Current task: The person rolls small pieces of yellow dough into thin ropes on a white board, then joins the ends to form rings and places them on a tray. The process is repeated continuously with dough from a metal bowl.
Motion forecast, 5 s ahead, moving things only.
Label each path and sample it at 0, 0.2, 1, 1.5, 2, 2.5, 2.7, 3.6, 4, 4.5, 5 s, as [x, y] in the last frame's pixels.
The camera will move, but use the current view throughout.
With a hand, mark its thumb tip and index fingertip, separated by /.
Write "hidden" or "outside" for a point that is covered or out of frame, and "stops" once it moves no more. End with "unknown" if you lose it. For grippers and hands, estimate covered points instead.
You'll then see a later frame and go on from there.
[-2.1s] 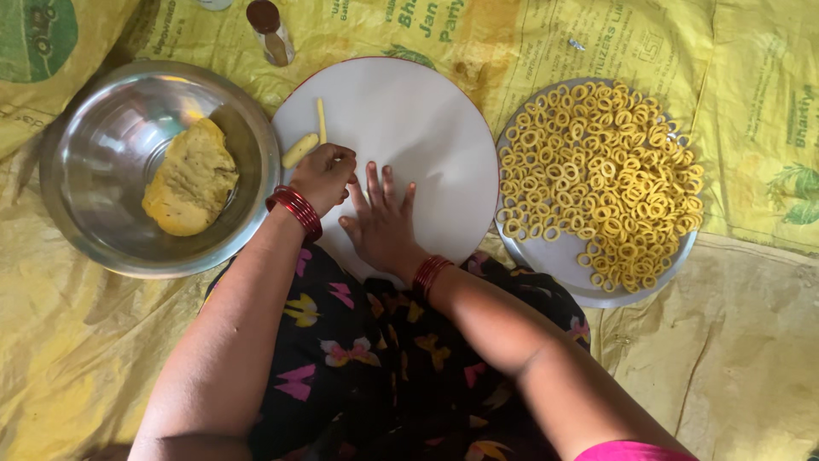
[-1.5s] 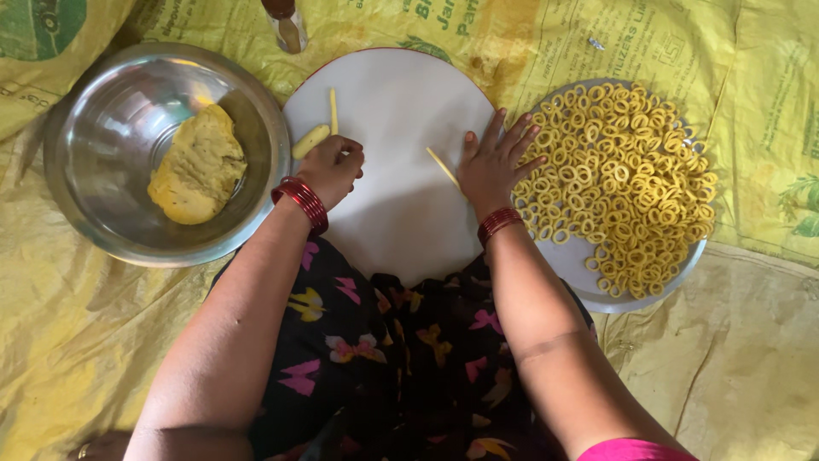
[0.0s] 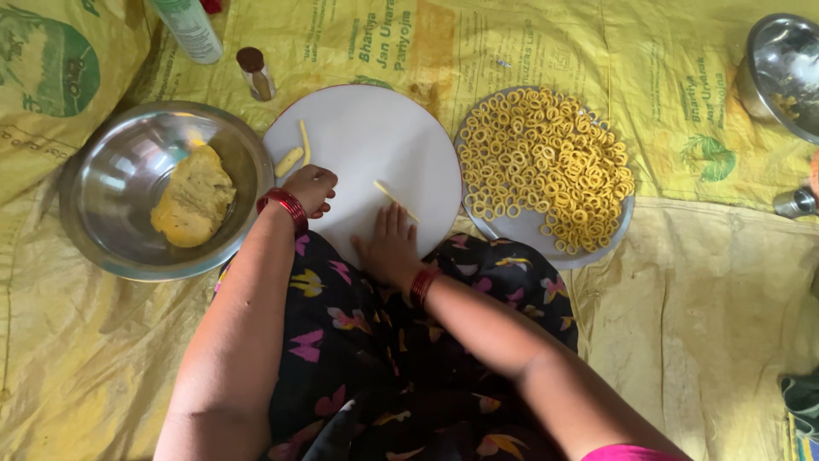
thin yellow dough rope: [395, 200] [405, 184] [406, 186] [396, 200] [404, 176] [393, 186] [404, 177] [397, 193] [401, 191] [404, 197] [404, 197]
left hand: [335, 177]/[335, 179] [334, 177]/[333, 180] [335, 176]/[334, 179] [336, 173]/[334, 177] [336, 174]/[334, 177] [331, 167]/[330, 171] [304, 143]/[303, 145] [300, 142]/[289, 141] [303, 147]/[295, 146] [330, 174]/[330, 188] [340, 195]/[331, 194]
right hand: [355, 237]/[387, 207] [379, 203]/[412, 178] [378, 210]/[410, 183] [351, 244]/[376, 209] [378, 199]/[406, 169] [363, 217]/[385, 184] [382, 194]/[407, 166] [361, 220]/[386, 186] [365, 215]/[387, 183] [437, 162]/[423, 158] [440, 165]/[419, 164]

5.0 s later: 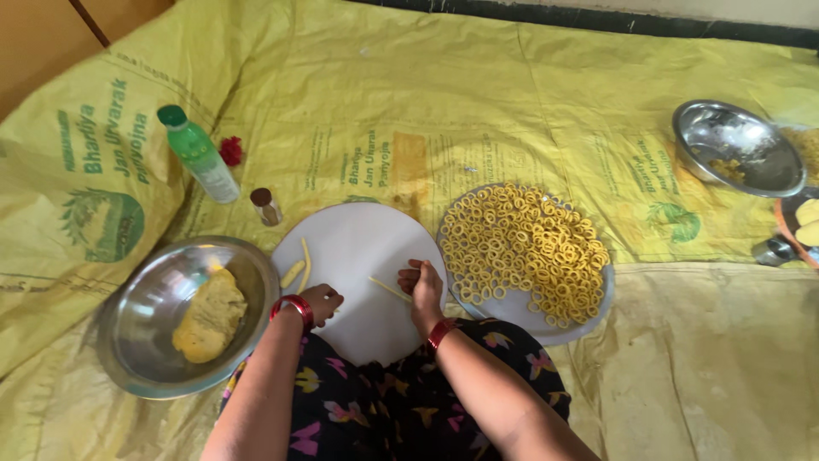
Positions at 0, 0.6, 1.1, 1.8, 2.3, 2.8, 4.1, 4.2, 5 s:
left hand: [342, 299]/[336, 300] [341, 298]/[336, 298] [340, 291]/[335, 296] [339, 286]/[338, 294] [340, 289]/[337, 294] [322, 281]/[327, 284] [306, 260]/[321, 272] [302, 257]/[316, 268] [307, 256]/[317, 265]
right hand: [428, 262]/[410, 264] [428, 267]/[408, 271] [426, 266]/[406, 271] [426, 263]/[406, 269] [427, 264]/[407, 269] [458, 248]/[450, 250] [399, 358]/[369, 301] [376, 283]/[366, 239] [360, 311]/[364, 278]

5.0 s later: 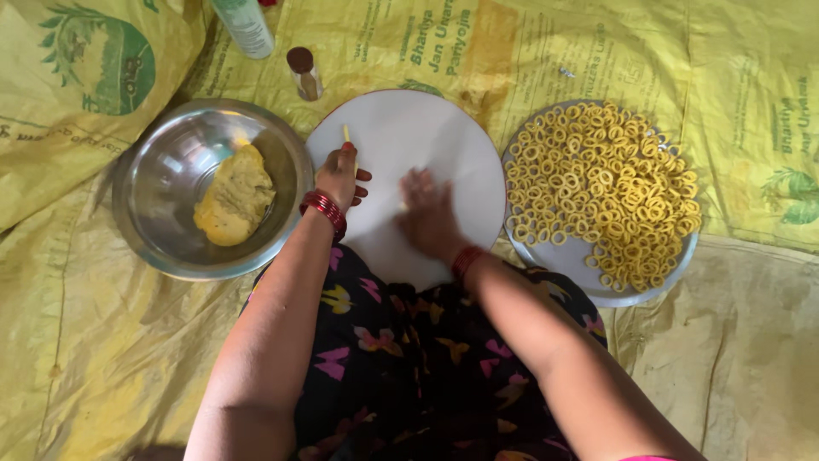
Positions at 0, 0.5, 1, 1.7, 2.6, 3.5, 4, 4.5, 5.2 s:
thin yellow dough rope: [440, 209] [438, 207] [443, 207] [438, 206] [437, 211] [437, 211] [437, 211] [437, 211] [434, 179]
left hand: [348, 146]/[357, 157] [369, 166]/[371, 185] [365, 159]/[370, 181] [384, 192]/[369, 204] [370, 163]/[363, 176] [391, 164]/[391, 156] [415, 179]/[422, 157] [352, 130]/[346, 109] [360, 138]/[356, 123]
right hand: [398, 218]/[407, 182] [437, 181]/[454, 154] [466, 174]/[483, 152] [442, 186]/[457, 156] [458, 170]/[457, 157] [442, 147]/[426, 139] [452, 135]/[412, 145] [477, 136]/[499, 121] [437, 157]/[457, 127]

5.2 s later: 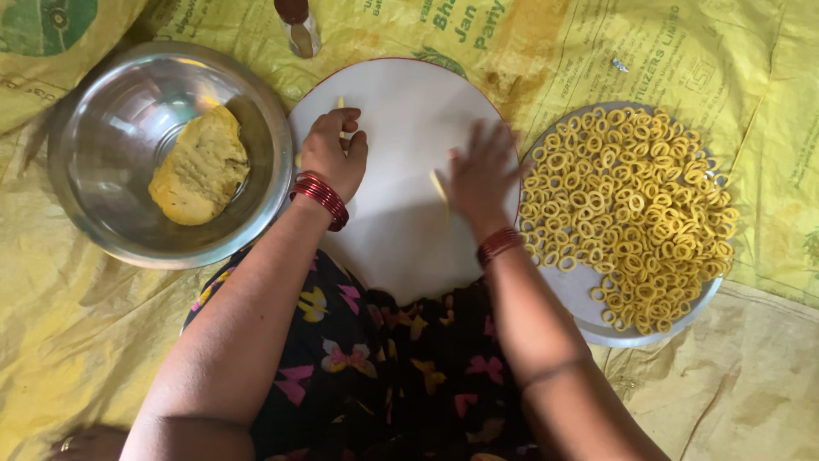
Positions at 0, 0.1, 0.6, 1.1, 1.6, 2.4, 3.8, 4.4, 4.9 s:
thin yellow dough rope: [443, 195] [453, 200] [459, 183] [465, 167] [455, 170] [439, 177] [434, 188] [414, 213] [415, 219]
left hand: [360, 137]/[356, 116] [358, 139]/[355, 119] [362, 143]/[359, 123] [361, 145]/[359, 125] [364, 146]/[361, 127] [366, 146]/[361, 125] [372, 155]/[368, 138] stops
right hand: [449, 159]/[477, 124] [482, 144]/[516, 121] [378, 193]/[392, 153] [477, 140]/[507, 116] [432, 155]/[461, 122] [413, 209]/[448, 171] [398, 201]/[427, 163] [374, 248]/[413, 208] [371, 256]/[403, 214]

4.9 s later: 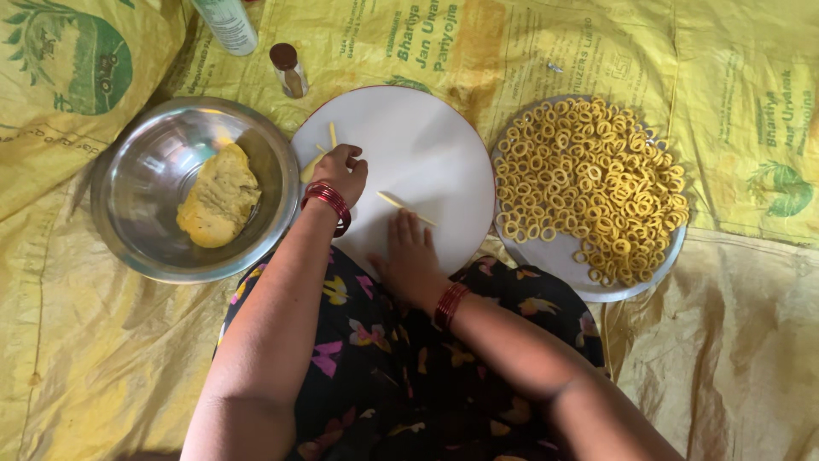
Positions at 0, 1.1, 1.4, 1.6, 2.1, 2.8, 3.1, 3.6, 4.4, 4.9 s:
thin yellow dough rope: [406, 209] [406, 187] [399, 206] [401, 207] [391, 208] [403, 189] [401, 190] [392, 208] [397, 203] [389, 198]
left hand: [363, 163]/[358, 152] [362, 162]/[356, 152] [363, 164]/[357, 154] [364, 170]/[360, 160] [381, 180]/[379, 183] [389, 208]/[391, 214] [387, 193]/[385, 198] [390, 188]/[388, 192] [395, 200]/[395, 207] [391, 184]/[393, 196]
right hand: [372, 255]/[396, 215] [389, 213]/[413, 178] [382, 244]/[398, 206] [418, 210]/[423, 197] [403, 216]/[407, 213] [423, 199]/[418, 190] [422, 198]/[421, 190] [399, 222]/[396, 214] [414, 192]/[412, 185] [432, 182]/[423, 177]

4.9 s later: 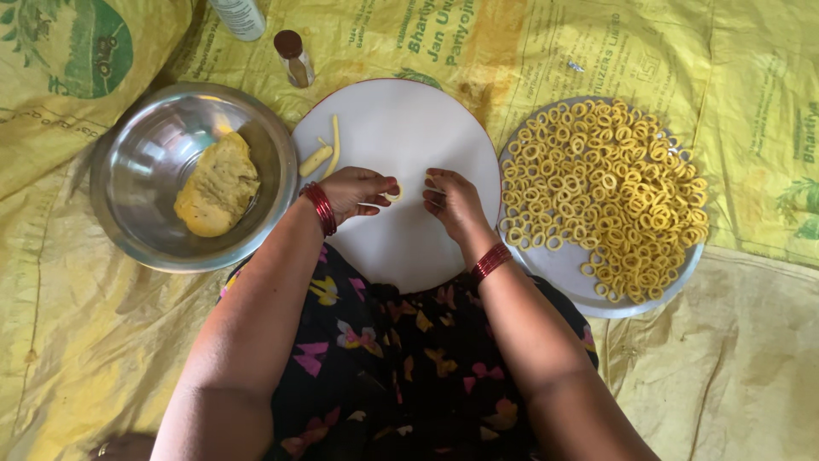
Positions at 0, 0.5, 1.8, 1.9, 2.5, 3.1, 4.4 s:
thin yellow dough rope: [393, 192] [382, 169] [382, 153] [382, 154] [406, 180] [500, 139] hidden
left hand: [395, 179]/[397, 190] [381, 158]/[390, 167] [370, 148]/[387, 151] [370, 149]/[386, 153] [401, 175]/[396, 172] [382, 166]/[372, 169] [341, 207]/[333, 209]
right hand: [438, 178]/[430, 172] [438, 162]/[428, 158] [432, 163]/[429, 165] [428, 162]/[419, 165] [433, 159]/[402, 170] [506, 132]/[506, 125] [444, 172]/[452, 176]

